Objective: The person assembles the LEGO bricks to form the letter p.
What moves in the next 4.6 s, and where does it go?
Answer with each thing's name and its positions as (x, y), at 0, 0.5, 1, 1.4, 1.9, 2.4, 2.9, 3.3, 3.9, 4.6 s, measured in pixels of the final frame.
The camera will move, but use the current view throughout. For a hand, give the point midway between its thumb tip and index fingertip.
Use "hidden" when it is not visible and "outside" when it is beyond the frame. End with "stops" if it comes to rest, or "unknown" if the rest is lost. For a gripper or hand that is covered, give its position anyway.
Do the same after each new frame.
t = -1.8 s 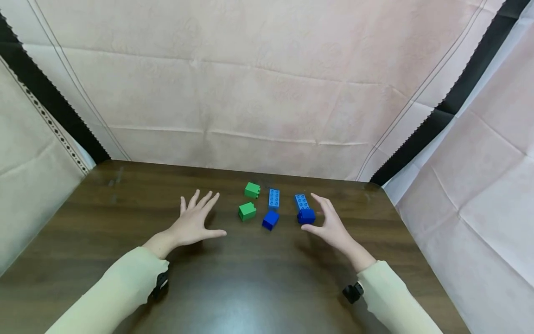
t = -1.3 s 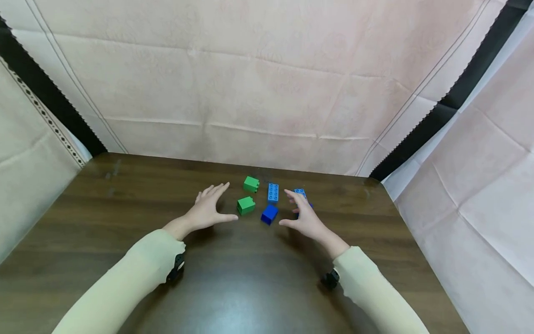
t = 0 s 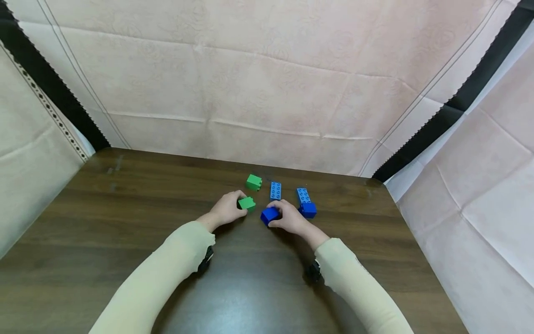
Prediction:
green square LEGO brick: (247, 204) (244, 206) (240, 207) (239, 213) (241, 220) (248, 225) (249, 225) (257, 230) (259, 233) (260, 237)
dark blue square LEGO brick: (270, 215) (271, 217) (277, 211) (282, 211) (291, 208) (290, 210) (286, 210) (276, 212) (268, 220) (264, 223)
left hand: (245, 205) (242, 207) (239, 207) (236, 213) (238, 221) (245, 226) (247, 226) (254, 231) stops
right hand: (265, 215) (268, 218) (274, 211) (280, 210) (286, 207) (286, 209) (283, 208) (274, 210) (265, 218) (262, 223)

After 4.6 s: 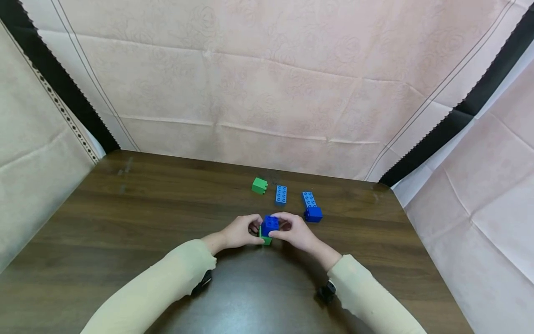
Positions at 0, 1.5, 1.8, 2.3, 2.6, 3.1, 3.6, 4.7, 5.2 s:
right hand: (268, 226) (264, 228) (263, 228) (262, 229) (263, 228) (278, 201) (279, 194) stops

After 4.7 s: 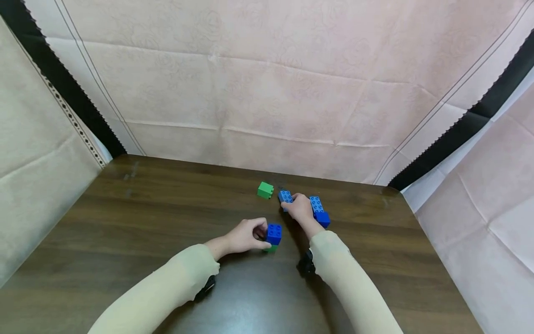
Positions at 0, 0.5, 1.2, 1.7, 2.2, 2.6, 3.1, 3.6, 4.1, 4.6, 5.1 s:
light blue long LEGO brick: (285, 199) (286, 201) (302, 201) (301, 207) (296, 216) (289, 221) (282, 226) stops
left hand: (267, 241) (267, 240) (269, 238) (272, 230) (271, 234) stops
right hand: (285, 200) (286, 201) (299, 200) (294, 205) (288, 213) (281, 218) (274, 225) (273, 228) (272, 225) (269, 227) (275, 227)

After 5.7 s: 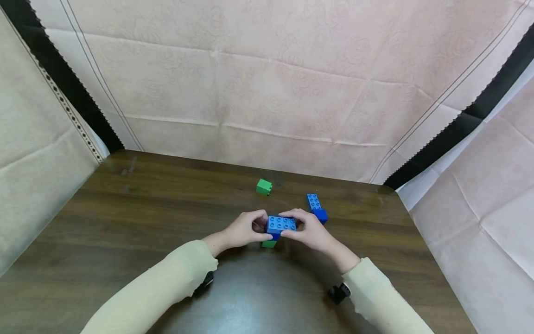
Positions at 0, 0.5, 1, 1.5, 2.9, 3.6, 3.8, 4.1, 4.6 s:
dark blue square LEGO brick: (320, 216) (320, 216) (320, 216) (320, 216) (318, 215) (313, 211) (311, 211) (308, 208) (298, 207)
right hand: (278, 224) (283, 226) (285, 225) (314, 211) (316, 212) (312, 207) (310, 207) (307, 206) (298, 204)

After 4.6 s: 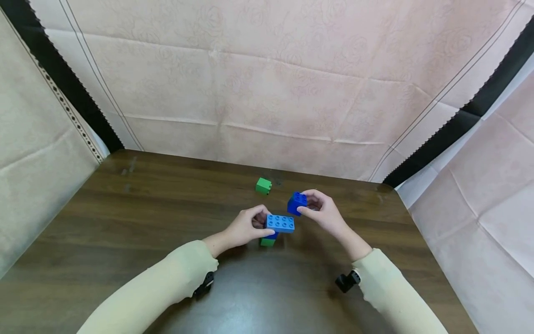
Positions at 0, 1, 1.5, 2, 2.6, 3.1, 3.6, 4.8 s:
dark blue square LEGO brick: (297, 204) (281, 211) (277, 213) stops
right hand: (297, 202) (279, 210) (275, 213) (275, 215) (274, 218) (275, 213) (272, 214) (271, 216)

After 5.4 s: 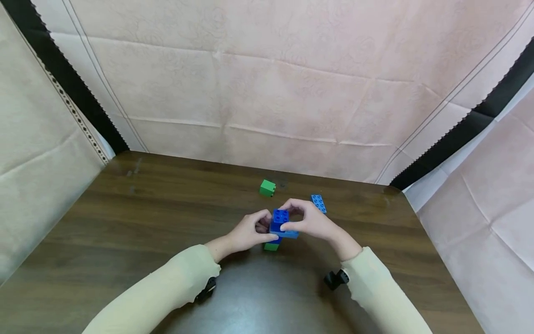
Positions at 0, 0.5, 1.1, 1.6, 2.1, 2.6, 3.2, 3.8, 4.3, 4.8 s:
green square LEGO brick: (267, 188) (267, 188) (267, 188) (267, 188) (271, 188) (283, 188) (288, 189) (293, 198) (295, 203) (297, 208)
right hand: (277, 220) (286, 197) (278, 187) (269, 189) (272, 190) (281, 186) (284, 186) (289, 194) (291, 199) (293, 204)

